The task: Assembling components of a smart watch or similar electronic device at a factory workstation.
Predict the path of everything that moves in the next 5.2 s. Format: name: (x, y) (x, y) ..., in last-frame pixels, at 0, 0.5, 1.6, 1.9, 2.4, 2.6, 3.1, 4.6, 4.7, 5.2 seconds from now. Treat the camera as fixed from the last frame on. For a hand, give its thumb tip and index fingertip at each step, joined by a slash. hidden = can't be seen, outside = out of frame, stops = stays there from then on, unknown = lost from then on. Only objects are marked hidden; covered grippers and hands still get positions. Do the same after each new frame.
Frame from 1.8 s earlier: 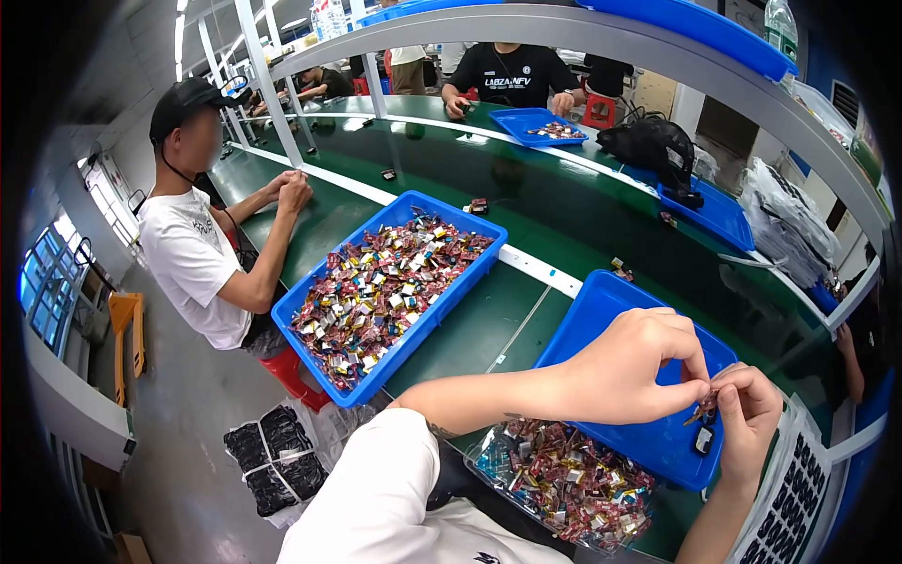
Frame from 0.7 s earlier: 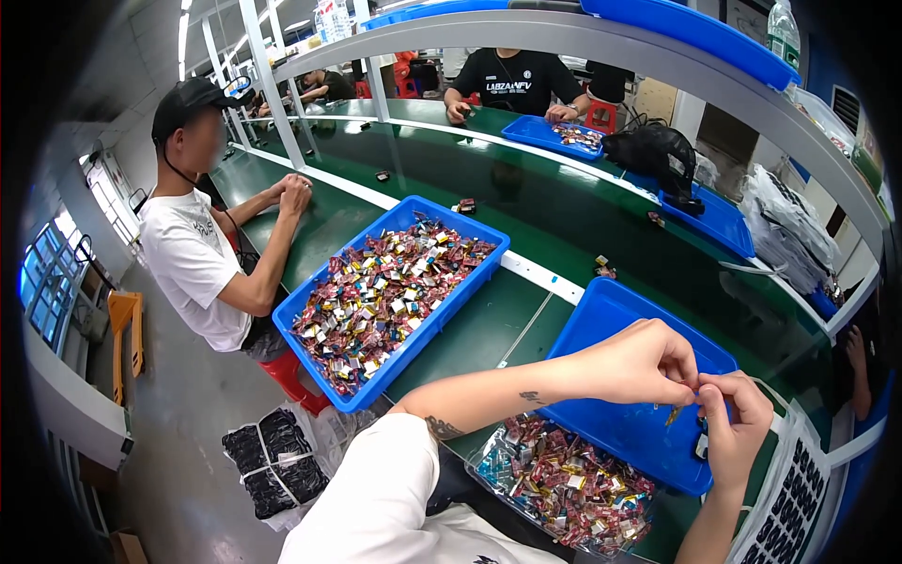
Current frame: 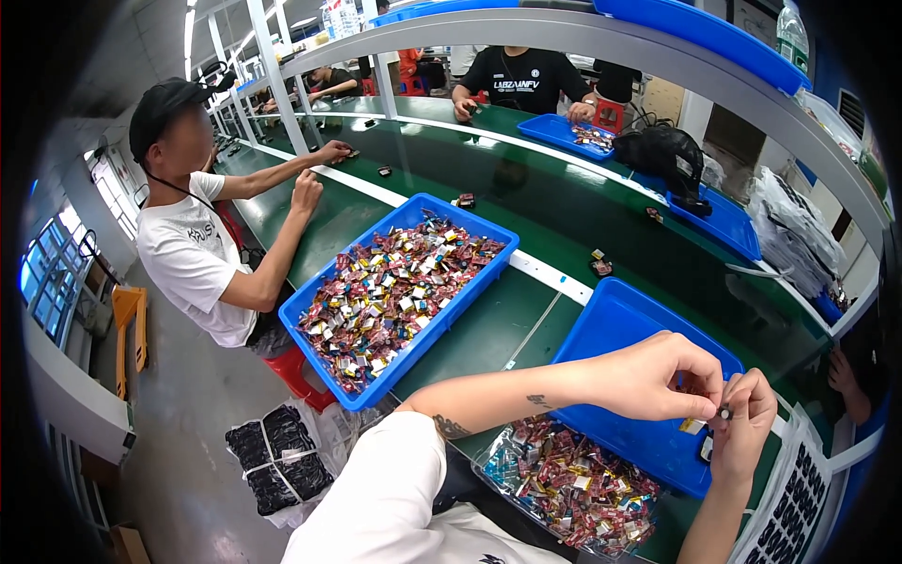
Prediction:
red circuit board with battery and wires: (693, 402) (682, 378) (688, 364) (694, 369) (692, 362) (681, 358) (684, 364) (706, 380) (706, 382) (711, 371)
black watch case: hidden hidden (707, 407) (701, 397) (711, 381) (701, 378) (703, 367) (710, 368) (711, 370) (718, 364)
left hand: (711, 415)/(705, 411) (711, 394)/(704, 391) (696, 375)/(694, 371) (700, 379)/(699, 373) (693, 367)/(686, 369) (685, 358)/(678, 361) (685, 363)/(677, 364) (694, 364)/(689, 358) (693, 367)/(689, 361) (690, 367)/(681, 367)
right hand: (746, 389)/(733, 407) (691, 426)/(704, 398) (697, 429)/(702, 412) (716, 395)/(708, 383) (720, 369)/(709, 354) (707, 355)/(701, 341) (708, 348)/(703, 339) (713, 359)/(711, 343) stops

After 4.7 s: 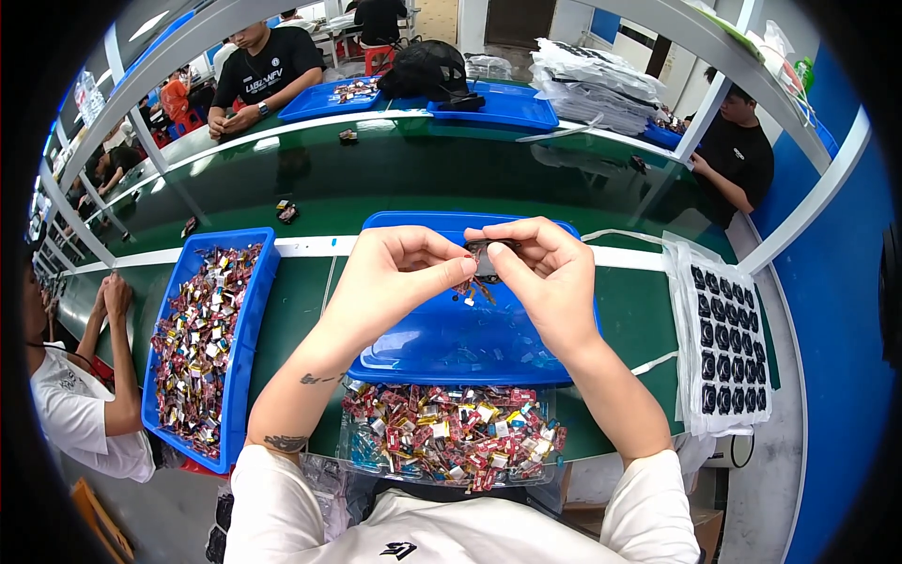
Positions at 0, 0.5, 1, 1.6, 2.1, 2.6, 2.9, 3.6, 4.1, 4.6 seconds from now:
red circuit board with battery and wires: (474, 279) (475, 263) (481, 261) (491, 263) (482, 262) (490, 268) (487, 228) (454, 220) (430, 215) (430, 215)
black watch case: (485, 259) (491, 249) (496, 249) (507, 255) (497, 254) (496, 252) (494, 223) (451, 218) (420, 216) (420, 216)
red circuit board with battery and wires: hidden hidden hidden hidden hidden hidden hidden hidden (498, 417) (459, 333)
left hand: (470, 265)/(468, 260) (468, 267)/(462, 270) (467, 265)/(469, 269) (474, 272)/(472, 271) (469, 265)/(471, 266) (473, 256)/(466, 244) (471, 215)/(469, 219) (469, 233)/(450, 233) (490, 423)/(495, 414) (462, 326)/(457, 310)
right hand: (495, 244)/(485, 230) (497, 236)/(491, 222) (497, 242)/(499, 230) (504, 252)/(495, 234) (497, 254)/(487, 234) (492, 249)/(489, 233) (516, 229)/(517, 205) (531, 219)/(529, 215) (504, 244)/(507, 240) (488, 371)/(476, 340)

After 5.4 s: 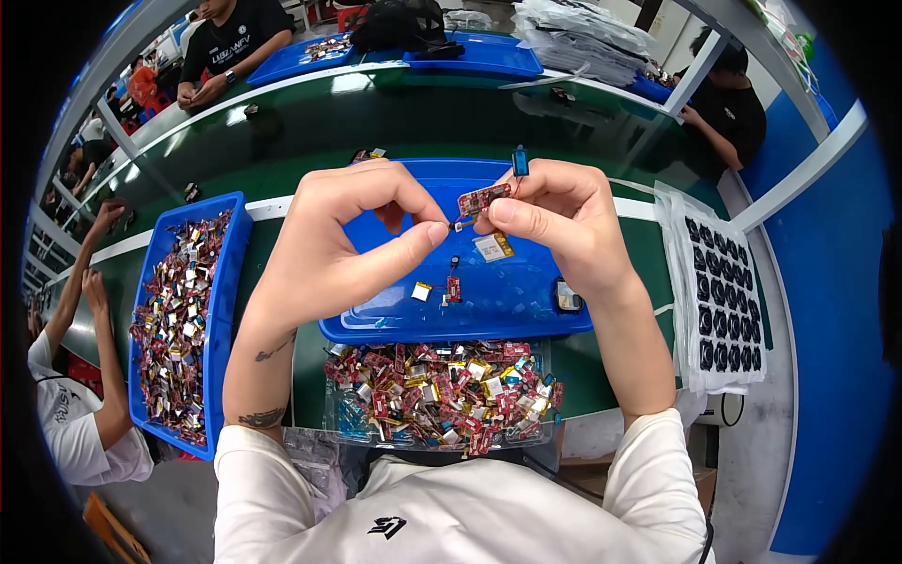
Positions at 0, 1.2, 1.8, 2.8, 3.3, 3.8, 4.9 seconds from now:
red circuit board with battery and wires: (483, 202) (417, 225) (417, 226) (412, 230) (395, 210) (393, 211) (469, 217)
black watch case: (567, 296) (567, 296) (567, 296) (534, 211) (451, 195) (446, 195) (477, 187)
left hand: (438, 229)/(429, 222) (454, 233)/(446, 230) (461, 236)/(458, 234) (453, 237)/(445, 236) (425, 199)/(422, 198) (423, 199)/(417, 198) (450, 195)/(440, 187)
right hand: (491, 215)/(494, 215) (489, 229)/(483, 229) (507, 191)/(524, 199) (524, 222)/(509, 195) (450, 204)/(438, 177) (445, 205)/(436, 182) (478, 196)/(481, 177)

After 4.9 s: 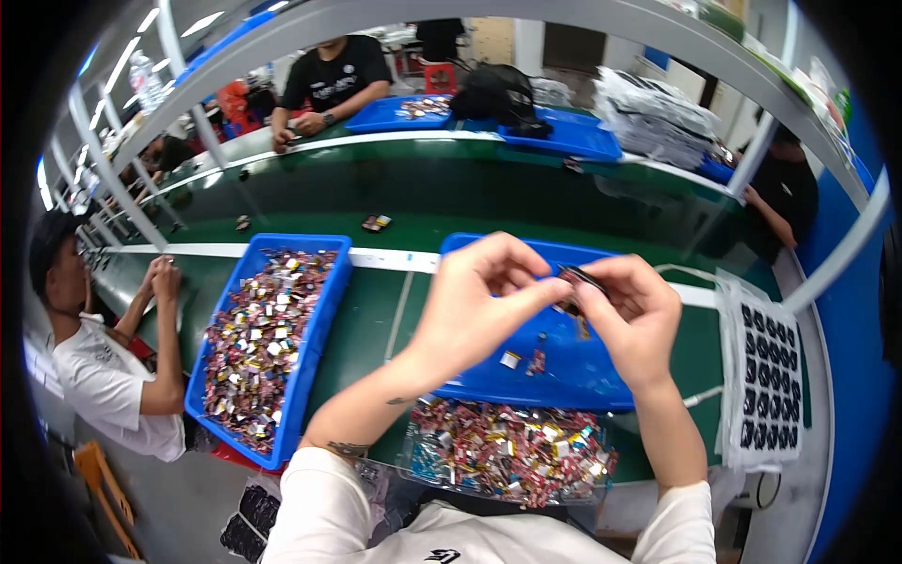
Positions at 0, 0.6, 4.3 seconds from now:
red circuit board with battery and wires: (571, 305) (539, 204) (419, 215)
black watch case: (581, 281) (541, 196) (409, 215)
left hand: (558, 284)/(549, 275) (536, 198)/(522, 200) (728, 376)/(736, 334)
right hand: (580, 288)/(584, 272) (592, 267)/(595, 251) unknown

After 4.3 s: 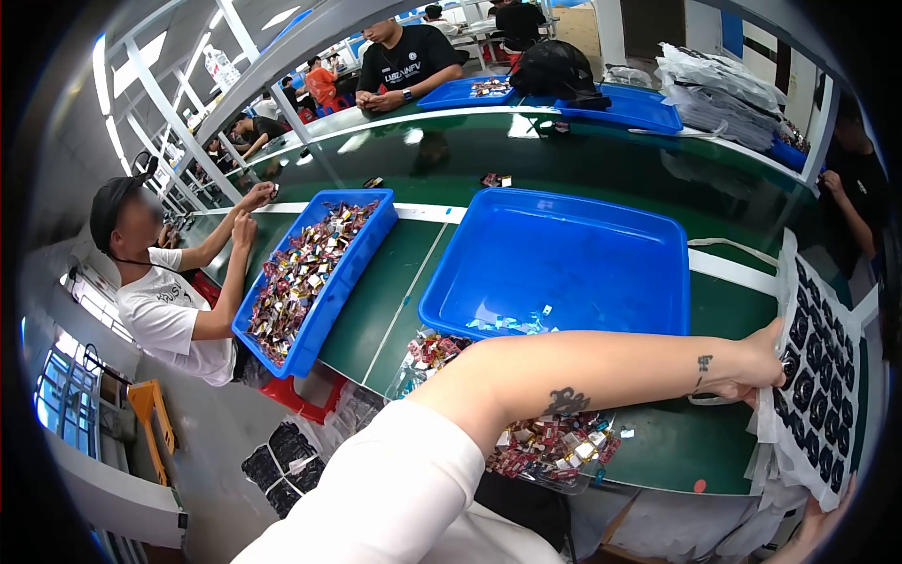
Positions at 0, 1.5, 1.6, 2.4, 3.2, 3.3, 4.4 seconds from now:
clear plastic compartment tray: (817, 378) (310, 361) (290, 362) (393, 327) (406, 365) (391, 369) (489, 170)
white wrapping sheet: (812, 378) (309, 392) (297, 368) (391, 348) (399, 386) (387, 388) (491, 206)
batch of black watch cases: (819, 378) (462, 328) (453, 307) (502, 310) (512, 319) (501, 317) hidden
left hand: (781, 383)/(797, 332) (274, 250)/(360, 254) (254, 234)/(350, 243) (317, 307)/(311, 343) (349, 385)/(361, 337) (360, 385)/(376, 329) (412, 253)/(413, 231)

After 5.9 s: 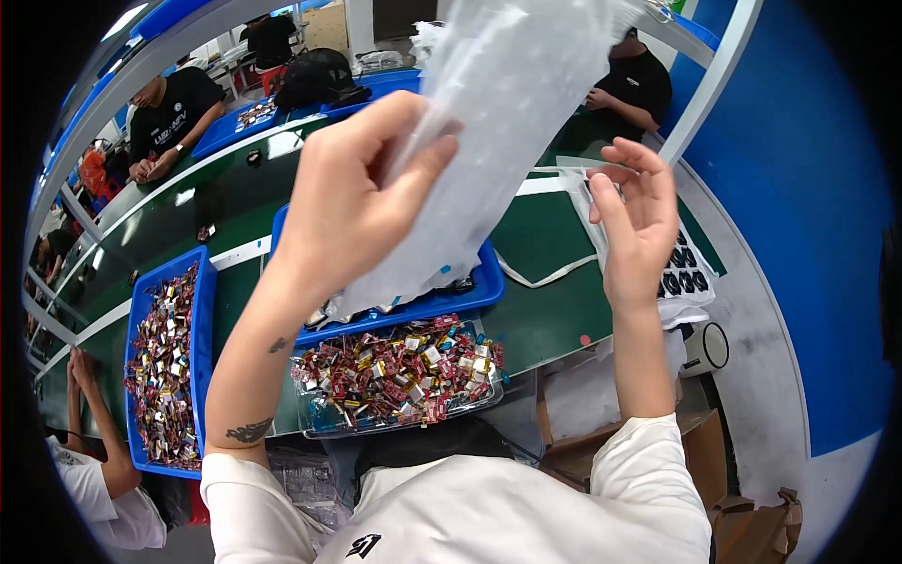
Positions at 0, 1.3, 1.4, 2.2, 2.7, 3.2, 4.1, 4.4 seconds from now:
clear plastic compartment tray: (486, 141) (556, 98) (553, 109) (724, 416) (676, 467) (670, 483) (664, 461) (664, 461)
white wrapping sheet: (486, 148) (547, 97) (547, 109) (722, 401) (649, 459) (609, 442) (639, 371) (646, 370)
left hand: (452, 152)/(443, 136) (393, 148)/(400, 145) (388, 168)/(385, 163) (735, 339)/(715, 338) (625, 398)/(618, 399) (582, 381)/(573, 381) (613, 364)/(623, 341) (629, 267)/(611, 249)
right hand: (591, 183)/(618, 144) (640, 211)/(681, 166) (648, 200)/(684, 166) (733, 456)/(729, 435) (677, 508)/(676, 499) (660, 503)/(669, 497) (622, 365)/(626, 359) (702, 277)/(709, 271)

